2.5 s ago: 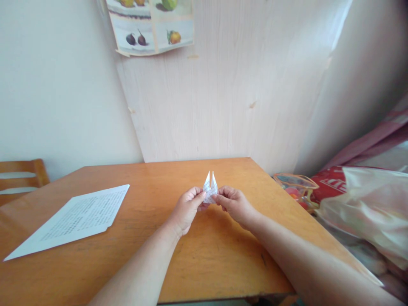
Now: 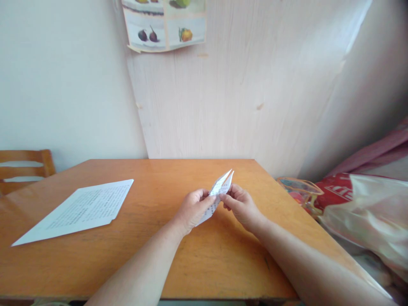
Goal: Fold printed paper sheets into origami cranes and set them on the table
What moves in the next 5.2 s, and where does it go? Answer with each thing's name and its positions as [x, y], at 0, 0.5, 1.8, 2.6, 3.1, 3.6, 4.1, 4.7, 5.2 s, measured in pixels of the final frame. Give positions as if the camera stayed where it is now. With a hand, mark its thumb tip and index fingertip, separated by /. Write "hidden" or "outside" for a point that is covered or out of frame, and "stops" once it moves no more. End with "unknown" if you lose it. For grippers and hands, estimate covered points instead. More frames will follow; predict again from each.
printed paper origami crane: [217, 194] [216, 195] [211, 195] [214, 209] [215, 207] [216, 206] [218, 209] [209, 204] [210, 208]
left hand: [219, 196]/[216, 200] [217, 197]/[215, 202] [213, 196]/[212, 199] [215, 196]/[218, 198] [213, 196]/[217, 192] [217, 193]/[219, 195] [218, 194]/[218, 196] [208, 191]/[205, 195] [211, 196]/[207, 199]
right hand: [220, 195]/[222, 195] [218, 197]/[219, 195] [224, 200]/[217, 198] [218, 196]/[222, 200] [221, 197]/[223, 199] [223, 192]/[222, 198] [220, 193]/[222, 202] [218, 202]/[214, 185] [214, 207]/[209, 204]

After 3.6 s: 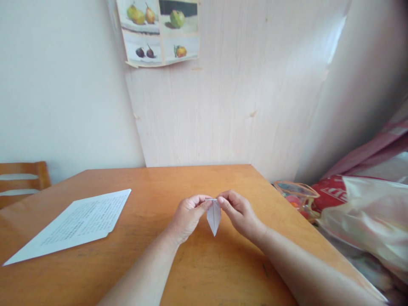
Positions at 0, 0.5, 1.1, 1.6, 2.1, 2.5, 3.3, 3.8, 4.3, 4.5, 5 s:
printed paper origami crane: [214, 214] [216, 217] [207, 212] [207, 216] [216, 197] [216, 195] [220, 203] [221, 203] [222, 204] [216, 196] [214, 198]
left hand: [214, 201]/[216, 203] [215, 202]/[215, 204] [205, 200]/[203, 203] [209, 205]/[204, 207] [212, 200]/[215, 209] [217, 203]/[214, 213] [220, 207]/[215, 218] [220, 208]/[214, 220] [221, 209]/[215, 221] [216, 203]/[212, 214] [214, 202]/[213, 207]
right hand: [220, 200]/[219, 205] [217, 201]/[219, 210] [216, 210]/[211, 193] [211, 215]/[207, 212] [214, 203]/[215, 209] [215, 203]/[216, 206] [219, 197]/[220, 207] [222, 194]/[224, 204] [229, 187]/[228, 197] [225, 190]/[221, 203] [215, 204]/[219, 213]

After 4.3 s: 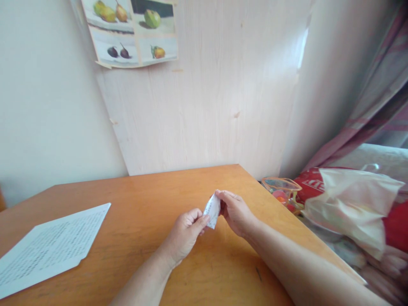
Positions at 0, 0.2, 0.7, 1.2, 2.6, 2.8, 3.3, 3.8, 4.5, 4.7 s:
printed paper origami crane: [212, 210] [205, 202] [203, 204] [198, 208] [201, 201] [201, 200] [203, 201] [201, 211] [200, 216] [200, 215]
left hand: [211, 215]/[205, 228] [206, 210]/[202, 221] [203, 209]/[203, 214] [197, 207]/[194, 214] [204, 213]/[203, 219] [204, 214]/[203, 222] [206, 215]/[207, 221] [204, 222]/[203, 217] [207, 223]/[204, 221] [203, 226]/[204, 219]
right hand: [217, 191]/[218, 202] [214, 195]/[211, 208] [204, 211]/[209, 219] [201, 218]/[205, 227] [205, 213]/[211, 220] [204, 214]/[208, 221] [205, 216]/[206, 223] [205, 229]/[208, 229] [206, 214]/[208, 214] [206, 216]/[207, 217]

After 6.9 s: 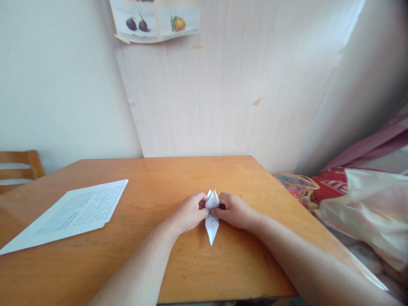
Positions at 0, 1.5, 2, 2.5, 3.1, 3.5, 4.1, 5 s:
left hand: [208, 213]/[214, 205] [212, 204]/[210, 206] [210, 207]/[213, 206] [210, 210]/[215, 208] [219, 203]/[215, 210] [218, 201]/[216, 209] [220, 202]/[215, 212] [221, 205]/[217, 212]
right hand: [214, 212]/[215, 214] [217, 201]/[219, 205] [218, 200]/[215, 201] [219, 198]/[214, 185] [222, 196]/[219, 195] [222, 196]/[217, 197] [223, 193]/[222, 196] [223, 193]/[221, 199]

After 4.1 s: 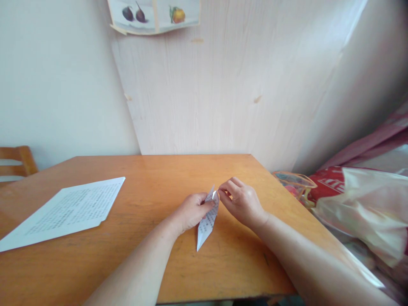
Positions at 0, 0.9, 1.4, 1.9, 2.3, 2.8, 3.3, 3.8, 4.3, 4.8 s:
left hand: [220, 201]/[214, 211] [220, 203]/[216, 210] [219, 203]/[218, 209] [218, 203]/[218, 208] [218, 203]/[218, 207] [218, 202]/[215, 209] [212, 203]/[211, 201] [211, 201]/[211, 202] [210, 199]/[208, 196] [211, 196]/[209, 196]
right hand: [223, 191]/[221, 195] [222, 191]/[220, 197] [219, 188]/[221, 194] [218, 189]/[220, 195] [223, 186]/[221, 190] [222, 190]/[223, 191] [216, 210]/[217, 203] [214, 211]/[216, 211] stops

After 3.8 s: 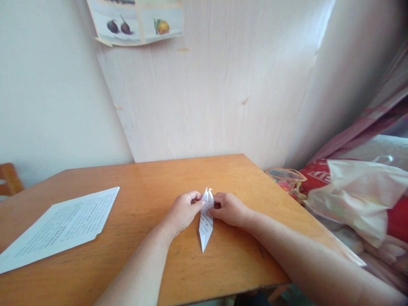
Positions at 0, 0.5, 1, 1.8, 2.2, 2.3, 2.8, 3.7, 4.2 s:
left hand: [207, 203]/[207, 204] [205, 201]/[204, 198] [206, 198]/[204, 198] [208, 196]/[202, 202] [205, 195]/[200, 200] [204, 195]/[200, 197] [203, 195]/[203, 193] [203, 198]/[198, 194] [200, 192]/[196, 192]

